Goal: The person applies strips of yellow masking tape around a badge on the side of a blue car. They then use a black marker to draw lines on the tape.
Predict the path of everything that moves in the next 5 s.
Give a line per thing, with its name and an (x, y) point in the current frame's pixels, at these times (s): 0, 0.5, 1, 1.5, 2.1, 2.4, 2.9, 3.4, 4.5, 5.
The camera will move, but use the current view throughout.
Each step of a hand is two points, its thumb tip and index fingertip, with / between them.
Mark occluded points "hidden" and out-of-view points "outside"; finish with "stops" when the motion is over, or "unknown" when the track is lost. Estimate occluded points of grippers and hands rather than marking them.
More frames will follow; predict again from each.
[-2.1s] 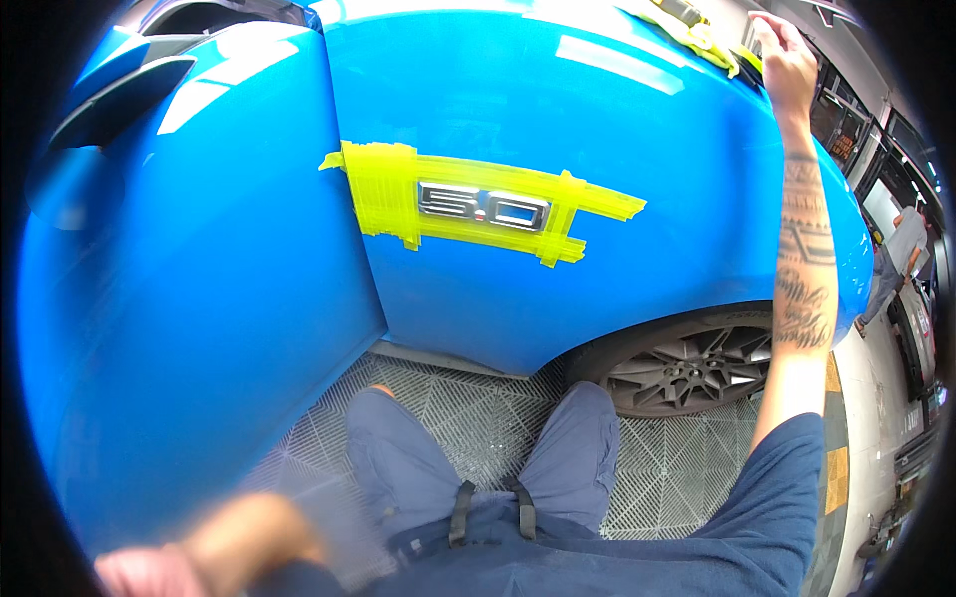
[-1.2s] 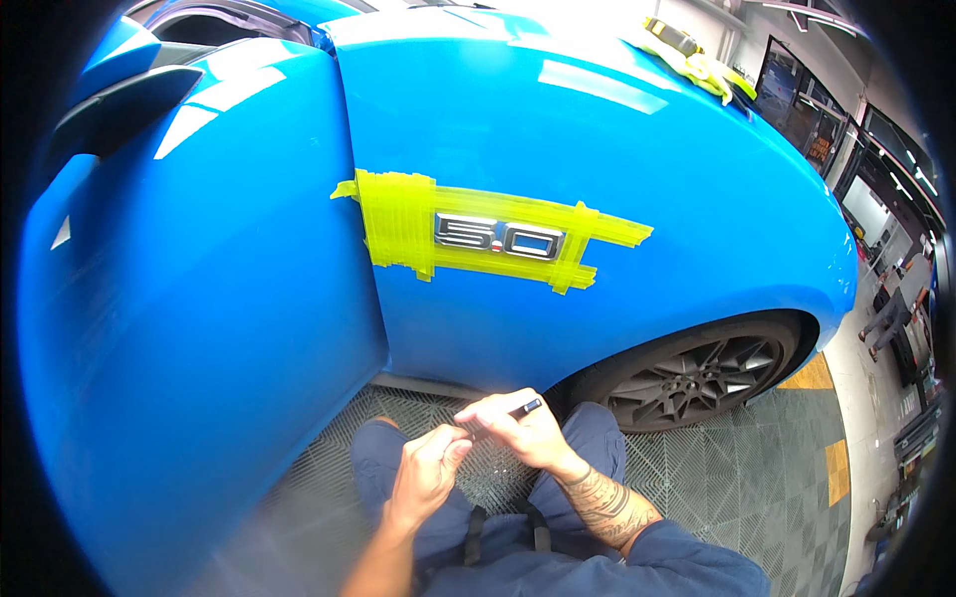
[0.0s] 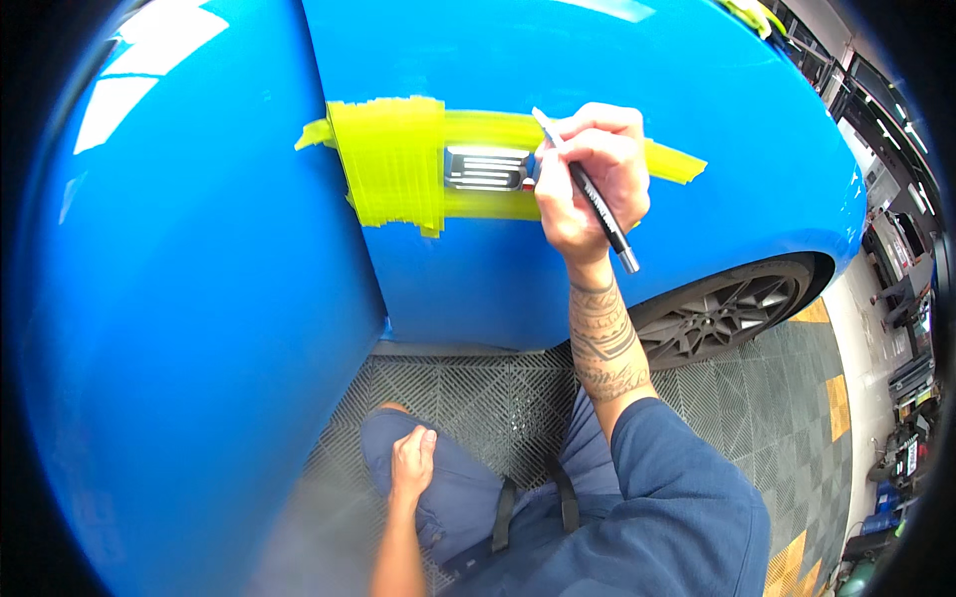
left hand: (430, 431)/(427, 446) (439, 426)/(433, 444) (442, 424)/(433, 441) stops
right hand: (553, 148)/(564, 146) (528, 139)/(560, 159) (539, 136)/(559, 139) (546, 139)/(561, 136) (531, 136)/(566, 160) (542, 130)/(564, 154) (534, 128)/(562, 153) (544, 129)/(568, 155) (543, 142)/(561, 167) (545, 142)/(569, 170)

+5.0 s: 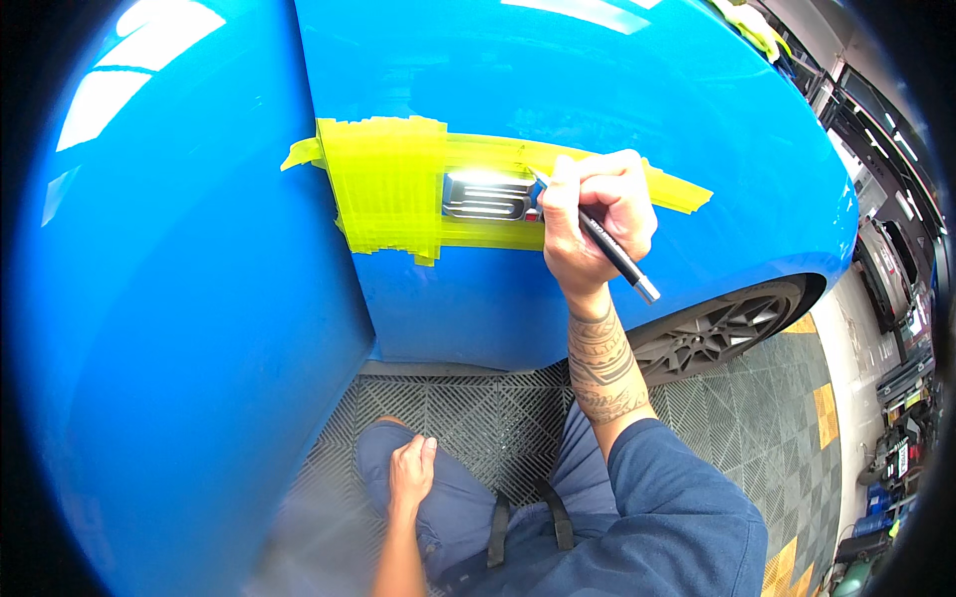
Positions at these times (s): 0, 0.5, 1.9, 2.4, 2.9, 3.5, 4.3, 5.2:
black marker pen: (596, 233) (593, 230) (607, 234) (632, 229) (492, 206) (519, 14) (464, 192) (441, 204)
right hand: (548, 166)/(574, 198) (548, 165)/(570, 195) (569, 166)/(578, 193) (589, 161)/(599, 190) (438, 158)/(459, 162) outside/(450, 5) (410, 153)/(440, 161) (395, 165)/(418, 175)

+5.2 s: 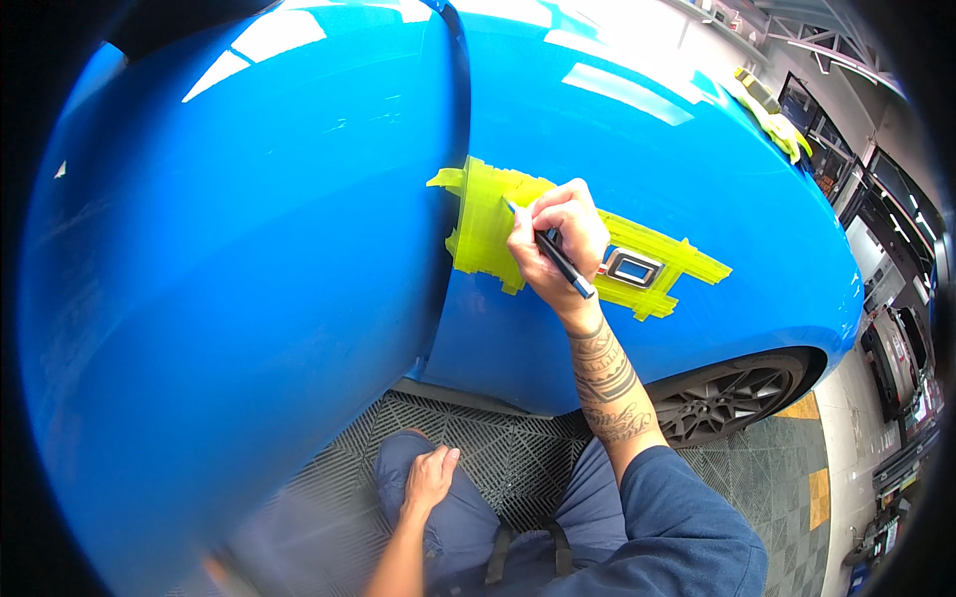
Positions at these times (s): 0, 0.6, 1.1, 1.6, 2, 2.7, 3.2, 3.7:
black marker pen: (550, 248) (562, 248) (562, 247) (565, 250) (569, 251) (582, 302) (514, 440) (535, 459)
left hand: (455, 452)/(446, 462) (455, 451)/(445, 463) (455, 452)/(445, 464) (458, 451)/(448, 463) (457, 452)/(447, 463) (456, 452)/(448, 458) (466, 454)/(472, 445) (511, 457)/(514, 458)
right hand: (519, 211)/(541, 223) (528, 211)/(552, 225) (530, 210)/(553, 225) (539, 210)/(558, 226) (542, 210)/(560, 227) (551, 261)/(570, 275) (510, 420)/(498, 439) (517, 447)/(503, 444)

